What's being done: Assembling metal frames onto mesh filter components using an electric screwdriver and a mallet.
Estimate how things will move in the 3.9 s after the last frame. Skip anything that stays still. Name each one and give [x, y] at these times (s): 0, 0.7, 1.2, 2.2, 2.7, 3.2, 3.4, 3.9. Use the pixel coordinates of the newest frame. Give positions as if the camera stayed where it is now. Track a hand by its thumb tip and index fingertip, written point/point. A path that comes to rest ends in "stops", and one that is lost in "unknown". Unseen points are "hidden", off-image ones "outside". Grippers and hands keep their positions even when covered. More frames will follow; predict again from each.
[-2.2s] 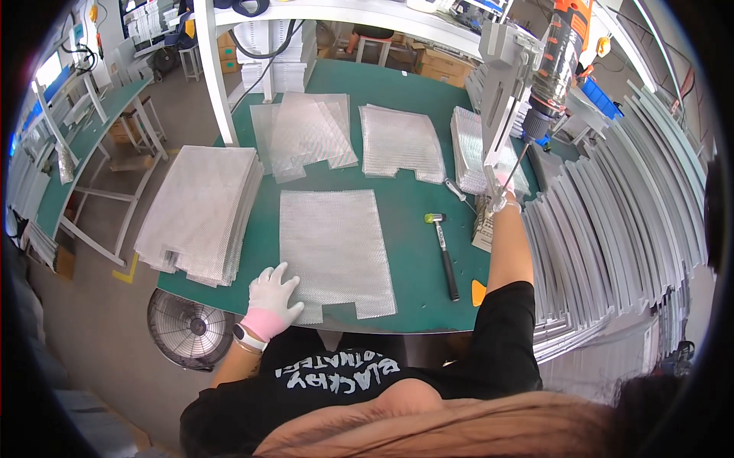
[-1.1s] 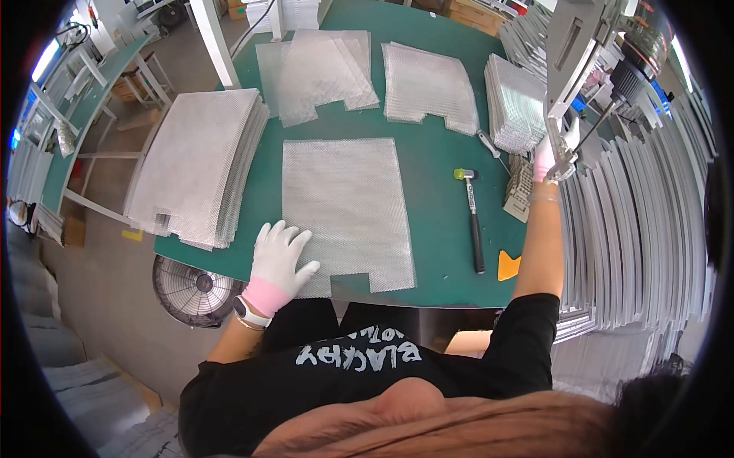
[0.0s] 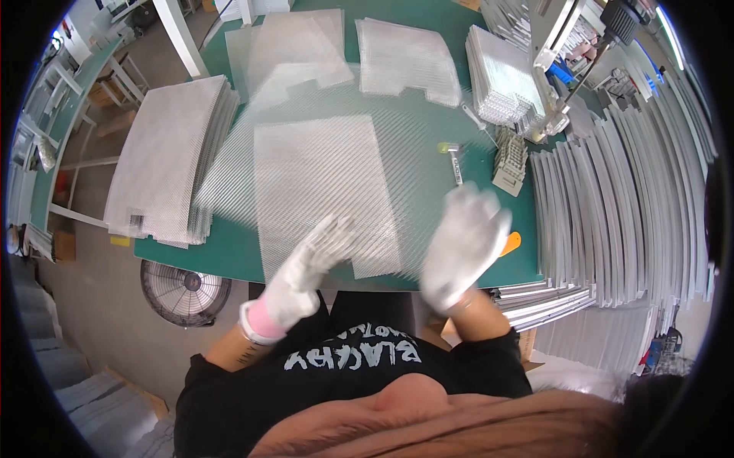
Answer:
notched expanded metal mesh sheet: [338, 172] [303, 173] [286, 171] [301, 194] [286, 185] [262, 178] [300, 181] [325, 189]
left hand: [325, 295]/[323, 222] [273, 285]/[279, 248] [257, 284]/[264, 248] [264, 291]/[271, 256] [265, 289]/[271, 257] [226, 267]/[235, 234] [269, 250]/[259, 204] [297, 235]/[266, 190]
right hand: [460, 275]/[496, 199] [354, 282]/[347, 281] [352, 289]/[337, 286] [336, 287]/[329, 283] [332, 280]/[329, 276] [438, 228]/[433, 205] [398, 238]/[434, 179] [381, 234]/[401, 196]

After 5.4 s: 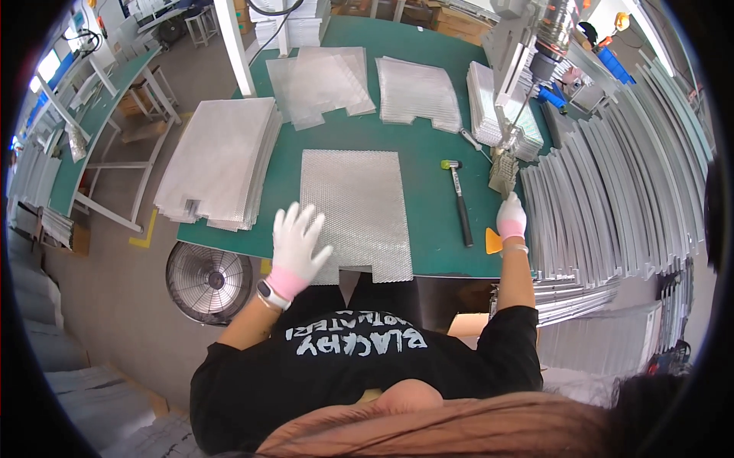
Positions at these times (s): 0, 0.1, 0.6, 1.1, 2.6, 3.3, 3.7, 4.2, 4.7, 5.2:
small gray latch plate: [505, 183] [494, 184] [355, 292] [355, 283] [362, 281] [361, 277] [362, 274] [394, 285] [395, 282] [398, 275]
left hand: [329, 255]/[328, 227] [337, 291]/[337, 281] [328, 279]/[340, 286] [330, 275]/[340, 282] [350, 274]/[355, 278] [347, 272]/[352, 272] [340, 311]/[340, 295] [386, 265]/[385, 229] [391, 272]/[386, 239] [389, 272]/[385, 238]
right hand: [504, 199]/[508, 198] [492, 201]/[497, 195] [364, 289]/[358, 291] [364, 282]/[366, 290] [377, 270]/[372, 269] [372, 276]/[375, 262] [363, 276]/[356, 271] [403, 271]/[392, 267] [392, 284]/[405, 262] [381, 280]/[405, 254]

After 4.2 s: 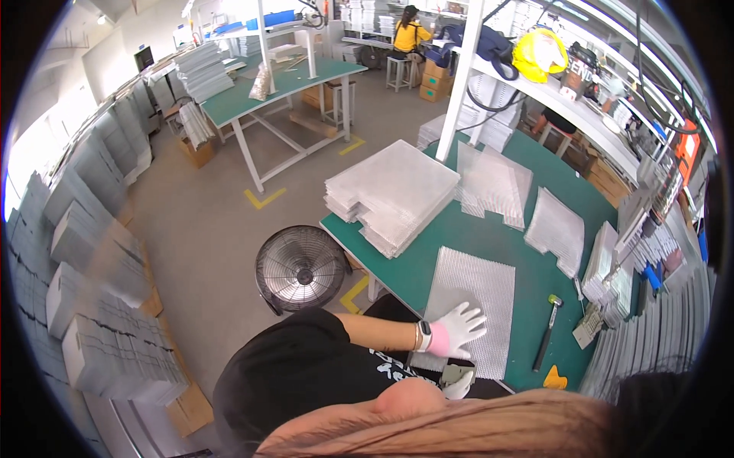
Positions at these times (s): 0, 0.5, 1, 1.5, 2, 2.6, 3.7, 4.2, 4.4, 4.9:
notched expanded metal mesh sheet: [470, 303] [467, 307] [467, 305] [468, 301] [468, 303] [465, 307] [495, 284] [498, 274] stops
layered notched mesh filter pad: [470, 306] [467, 309] [467, 307] [468, 304] [469, 305] [465, 310] [494, 285] [498, 276] stops
small gray latch plate: [456, 376] [457, 374] [460, 372] [462, 366] [462, 367] [469, 369] [468, 324] [477, 305] stops
bendable aluminum frame strip: hidden hidden hidden hidden hidden hidden hidden [549, 454] [512, 426] [471, 422]
left hand: [466, 353]/[484, 326] [467, 362]/[481, 334] [465, 360]/[480, 333] [455, 359]/[478, 332] [455, 357]/[478, 333] [454, 361]/[477, 338] [451, 328]/[475, 309] [440, 390]/[453, 388] [464, 395]/[480, 388] [389, 251]/[408, 280]
right hand: [470, 369]/[462, 362] [451, 376]/[474, 364] [442, 369]/[476, 360] [452, 353]/[482, 344] [452, 363]/[476, 355] [458, 369]/[471, 358] [496, 453]/outside [508, 443]/[498, 444] [475, 397]/[474, 393] outside

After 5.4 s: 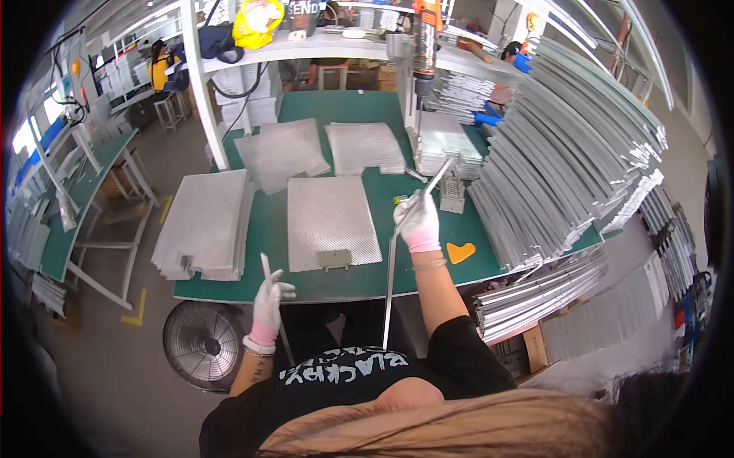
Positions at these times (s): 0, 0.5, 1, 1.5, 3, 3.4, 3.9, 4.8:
notched expanded metal mesh sheet: [331, 220] [331, 247] [335, 214] [340, 215] [335, 201] [296, 183] [338, 99] [340, 191]
layered notched mesh filter pad: [331, 222] [331, 249] [335, 216] [340, 217] [336, 203] [297, 186] [338, 101] [340, 194]
small gray latch plate: [334, 260] [312, 289] [334, 251] [338, 250] [346, 251] [316, 289] [328, 202] [329, 262]
bendable aluminum frame strip: [389, 292] [376, 275] [391, 268] [392, 276] [408, 286] [386, 287] [373, 263] [394, 230]
left hand: [275, 286]/[281, 276] [343, 301]/[359, 301] [371, 241]/[385, 238] [378, 242]/[390, 241] [287, 263]/[283, 239] [249, 304]/[248, 273] [266, 199]/[263, 189] [287, 261]/[284, 244]
right hand: [425, 194]/[419, 197] [373, 280]/[370, 264] [393, 265]/[390, 247] [390, 281]/[393, 260] [395, 246]/[395, 250] [379, 270]/[370, 261] [386, 195]/[399, 214] [372, 254]/[370, 238]

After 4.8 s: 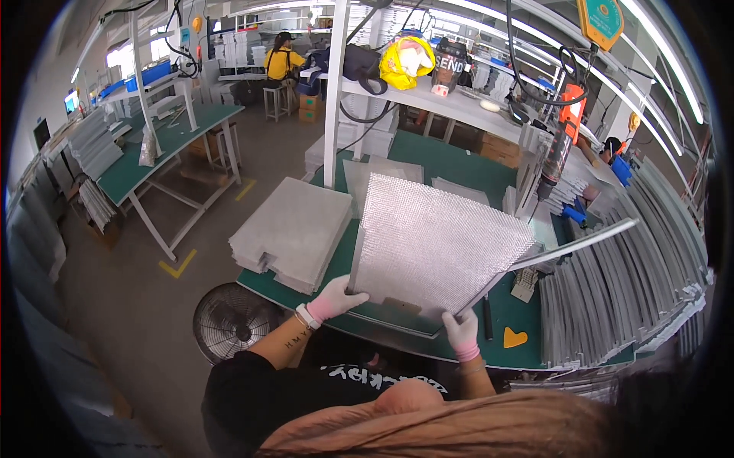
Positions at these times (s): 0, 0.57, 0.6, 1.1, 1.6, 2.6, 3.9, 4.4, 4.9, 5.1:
notched expanded metal mesh sheet: [434, 246] [425, 275] [425, 277] [416, 278] [406, 345] [417, 281] [394, 380] [394, 368] [411, 294] [410, 286]
layered notched mesh filter pad: [434, 248] [425, 277] [425, 279] [416, 279] [406, 345] [417, 281] [394, 380] [394, 368] [411, 294] [410, 286]
small gray latch plate: [401, 307] [398, 310] [398, 310] [400, 308] [397, 304] hidden [388, 324] [389, 321] [392, 312] [394, 307]
bendable aluminum frame strip: [473, 300] [478, 307] [478, 307] [478, 292] [457, 319] [510, 279] [472, 372] [475, 357] [511, 296] [497, 290]
left hand: [367, 293]/[370, 277] [362, 276]/[365, 262] [360, 279]/[365, 263] [360, 265]/[364, 246] [333, 364]/[351, 357] [356, 274]/[355, 269] [351, 344]/[368, 329] [344, 328]/[350, 317] [360, 271]/[363, 262] [352, 263]/[354, 255]
right hand: [444, 314]/[447, 299] [476, 296]/[476, 286] [476, 298]/[476, 287] [485, 283]/[487, 267] [478, 368]/[479, 366] [484, 282]/[474, 281] [451, 367]/[462, 351] [454, 357]/[469, 332] [434, 312]/[466, 300] [433, 306]/[467, 292]

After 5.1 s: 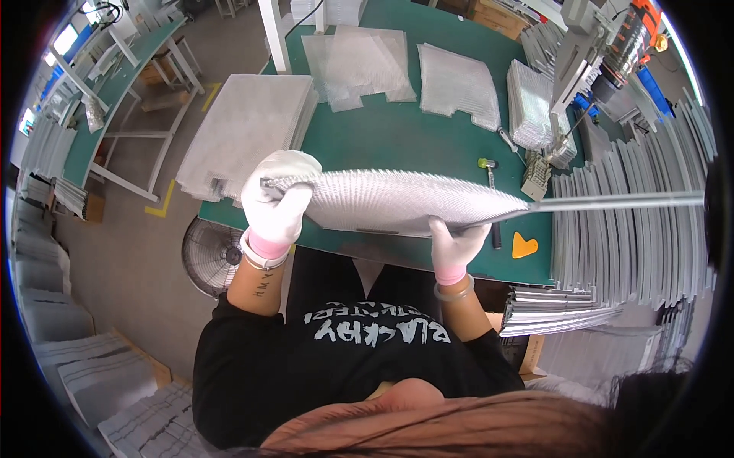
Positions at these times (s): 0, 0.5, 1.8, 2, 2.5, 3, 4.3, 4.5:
notched expanded metal mesh sheet: [396, 200] [397, 192] [401, 187] [403, 194] [408, 201] [410, 205] [411, 208] [417, 211]
layered notched mesh filter pad: [396, 200] [397, 192] [401, 187] [403, 194] [408, 201] [410, 205] [411, 208] [417, 211]
small gray latch plate: [376, 231] [379, 231] [390, 234] [391, 238] [403, 242] [402, 240] [398, 233] [405, 234]
bendable aluminum frame strip: [516, 212] [509, 198] [503, 189] [510, 188] [536, 188] [528, 199] [521, 210] [529, 216]
left hand: [306, 185]/[306, 175] [303, 174]/[303, 163] [300, 164]/[300, 159] [298, 166]/[297, 160] [310, 177]/[308, 174] [314, 180]/[313, 177] [316, 207]/[315, 203] [317, 206]/[316, 202]
right hand: [429, 217]/[472, 197] [464, 221]/[470, 194] [466, 204]/[463, 185] [477, 199]/[471, 181] [507, 182]/[503, 176] [485, 188]/[498, 193] [484, 228]/[475, 195] [497, 229]/[484, 201]

